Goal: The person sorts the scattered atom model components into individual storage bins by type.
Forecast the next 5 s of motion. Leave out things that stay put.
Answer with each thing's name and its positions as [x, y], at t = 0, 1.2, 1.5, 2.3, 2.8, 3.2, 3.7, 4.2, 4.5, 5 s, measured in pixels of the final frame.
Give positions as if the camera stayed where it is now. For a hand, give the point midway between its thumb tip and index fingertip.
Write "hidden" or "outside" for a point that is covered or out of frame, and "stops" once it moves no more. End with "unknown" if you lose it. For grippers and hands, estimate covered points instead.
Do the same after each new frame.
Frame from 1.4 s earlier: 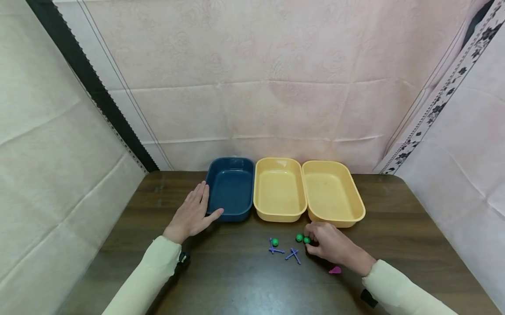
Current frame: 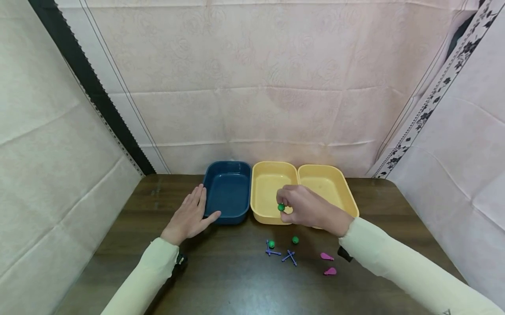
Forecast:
green ball: [281, 207] [245, 193] [211, 210] [211, 210] [211, 210] [211, 210] [211, 210] [211, 210] [211, 210] hidden
green ball: [295, 240] [295, 240] [295, 240] [295, 240] [295, 240] [295, 240] [295, 239] [295, 238] [294, 232] [289, 216]
right hand: [281, 211] [243, 196] [239, 189] [272, 195] [290, 216] [294, 234] [294, 243] [291, 242] [293, 236] [289, 221]

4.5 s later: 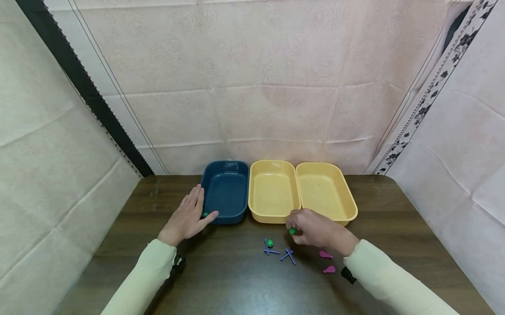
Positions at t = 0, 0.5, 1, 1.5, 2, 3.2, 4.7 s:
green ball: [292, 231] [287, 215] [274, 203] [257, 193] [244, 190] hidden hidden
right hand: [291, 235] [286, 220] [271, 208] [255, 198] [241, 196] [249, 196] [268, 244]

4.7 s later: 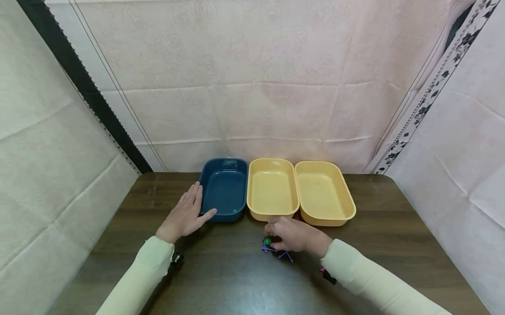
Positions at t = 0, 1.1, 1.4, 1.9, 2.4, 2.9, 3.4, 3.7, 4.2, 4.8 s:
green ball: [267, 242] [269, 233] [267, 223] [254, 203] [239, 193] [233, 207] stops
right hand: [266, 242] [267, 237] [264, 227] [251, 207] [237, 198] [229, 194] [254, 200] [278, 211] [306, 234] [324, 255]

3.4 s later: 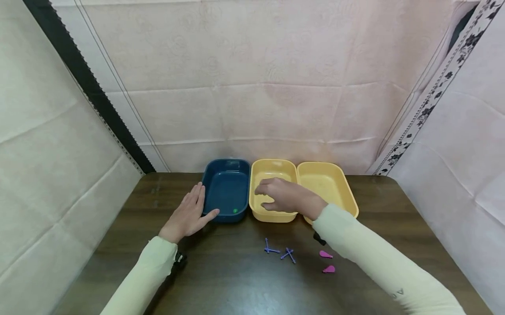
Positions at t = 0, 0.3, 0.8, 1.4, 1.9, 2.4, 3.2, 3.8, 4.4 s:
pink teardrop piece: [325, 255] [325, 255] [325, 255] [325, 255] [325, 253] [319, 250] [306, 224] [289, 203] [278, 195]
right hand: [256, 200] [281, 211] [309, 235] [326, 256] [327, 256] [321, 252] [307, 226] [290, 206] [278, 197]

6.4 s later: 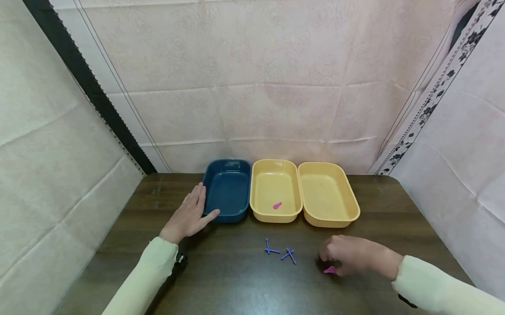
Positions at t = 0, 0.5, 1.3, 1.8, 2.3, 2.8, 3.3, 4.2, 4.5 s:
pink teardrop piece: [330, 270] [332, 269] [323, 220] [301, 200] [287, 195] [284, 207] stops
right hand: [331, 268] [332, 270] [322, 225] [299, 204] [285, 195] [286, 205] [294, 232] [295, 261] [294, 259]

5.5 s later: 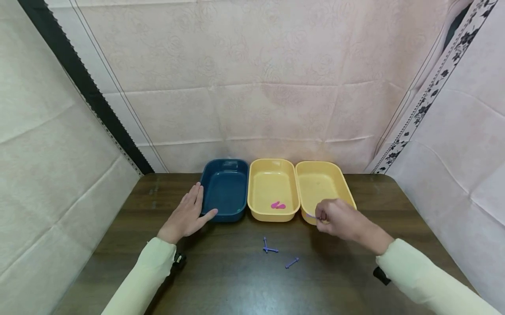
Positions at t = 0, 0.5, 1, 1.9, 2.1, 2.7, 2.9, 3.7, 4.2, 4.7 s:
blue connector stick: [312, 216] [304, 194] stops
blue connector stick: [292, 262] [301, 275] [311, 229] [307, 210] [306, 206] [306, 206] [306, 206] [306, 206] [306, 206] hidden
blue connector stick: [271, 250] [271, 250] [271, 250] [271, 250] [271, 249] [270, 249] [272, 243] [308, 209] [316, 213] hidden
right hand: [317, 221] [305, 273] [313, 231] [273, 251] [273, 253] [273, 250] [276, 246] [313, 213] [322, 202] [292, 219]

